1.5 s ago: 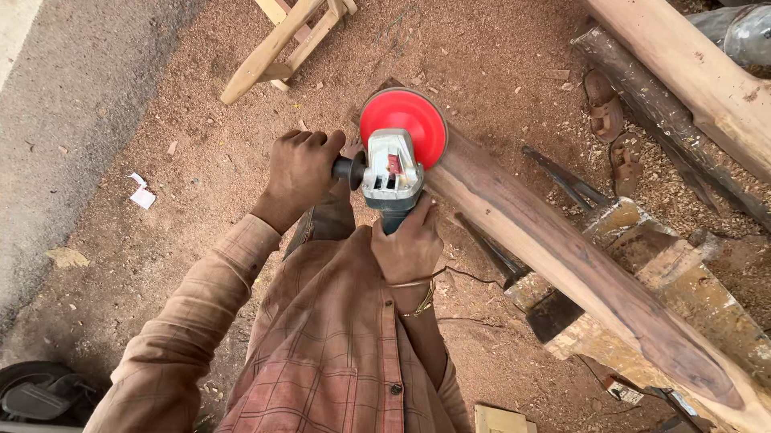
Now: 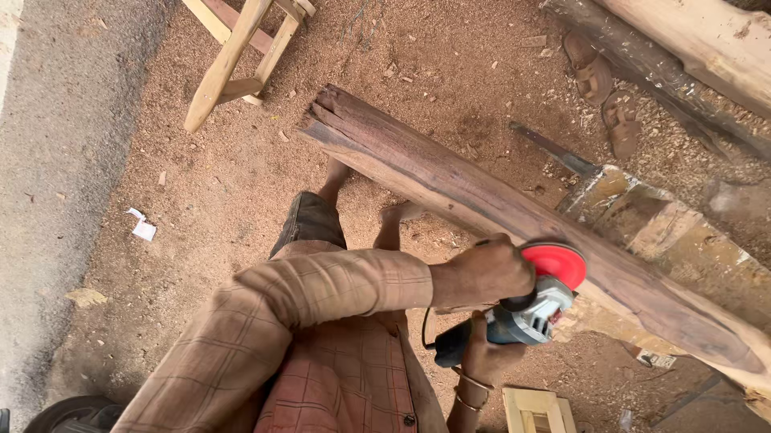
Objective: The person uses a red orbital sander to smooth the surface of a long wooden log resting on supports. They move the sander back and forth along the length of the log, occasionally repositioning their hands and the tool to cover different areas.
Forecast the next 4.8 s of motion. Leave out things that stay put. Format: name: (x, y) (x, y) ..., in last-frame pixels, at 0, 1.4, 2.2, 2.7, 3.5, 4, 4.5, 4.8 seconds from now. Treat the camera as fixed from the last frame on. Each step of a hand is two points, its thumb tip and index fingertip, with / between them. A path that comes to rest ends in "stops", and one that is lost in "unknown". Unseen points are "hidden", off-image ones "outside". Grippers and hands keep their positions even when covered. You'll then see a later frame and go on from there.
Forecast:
sander with red disc: (537, 306) (401, 250) (630, 301) (631, 259) (540, 233) (479, 263) (491, 289) (499, 294)
left hand: (505, 273)/(494, 272) (364, 252)/(374, 229) (613, 277)/(624, 273) (596, 255)/(620, 237) (484, 243)/(486, 236) (428, 297)/(427, 283) (439, 303)/(434, 302) (437, 300)/(436, 283)
right hand: (477, 311)/(503, 312) (380, 279)/(420, 272) (598, 307)/(612, 308) (607, 287)/(621, 283) (535, 286)/(553, 256) (494, 316)/(509, 269) (486, 333)/(511, 306) (488, 337)/(525, 308)

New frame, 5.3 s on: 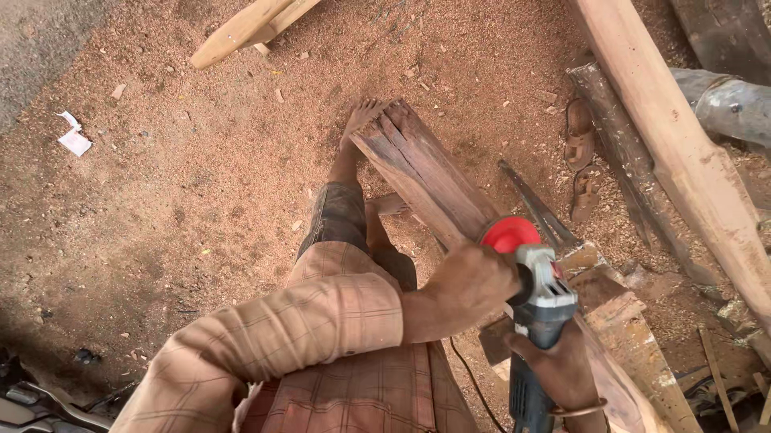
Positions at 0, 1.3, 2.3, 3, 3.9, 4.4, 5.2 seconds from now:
sander with red disc: (540, 289) (589, 385) (538, 359) (392, 264) (471, 235) (574, 330) (579, 313)
left hand: (487, 282)/(479, 280) (565, 358)/(559, 353) (502, 342)/(502, 333) (350, 253)/(323, 262) (443, 219)/(419, 218) (555, 288)/(551, 287) (558, 311)/(557, 282)
right hand: (510, 338)/(529, 312) (557, 424)/(571, 406) (505, 409)/(523, 404) (390, 322)/(424, 295) (464, 292)/(475, 256) (554, 352)/(567, 352) (570, 352)/(579, 349)

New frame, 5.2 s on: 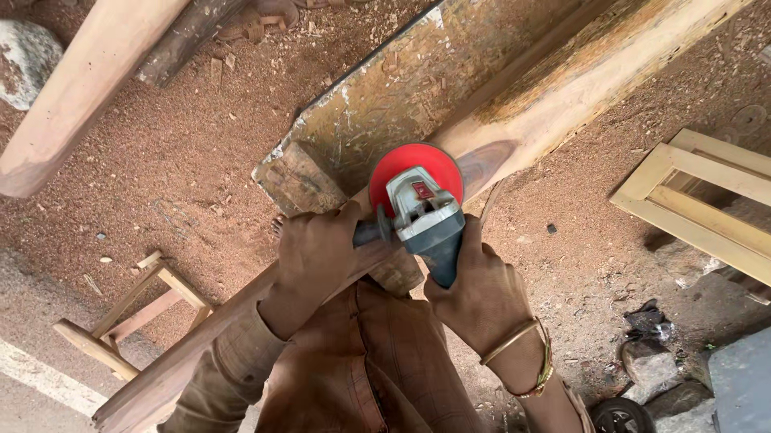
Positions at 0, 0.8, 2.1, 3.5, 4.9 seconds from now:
sander with red disc: (422, 207) (473, 229) (479, 275) (459, 266) (367, 278)
long log with dark grain: (367, 229) (367, 229) (393, 238) (375, 236) (375, 236)
left hand: (389, 248)/(353, 230) (393, 261)/(392, 259) (284, 322)/(303, 271) (377, 279)/(368, 252) (278, 307)/(276, 295)
right hand: (434, 280)/(466, 238) (465, 292)/(503, 263) (458, 327)/(508, 289) (449, 321)/(489, 275) (370, 327)/(408, 287)

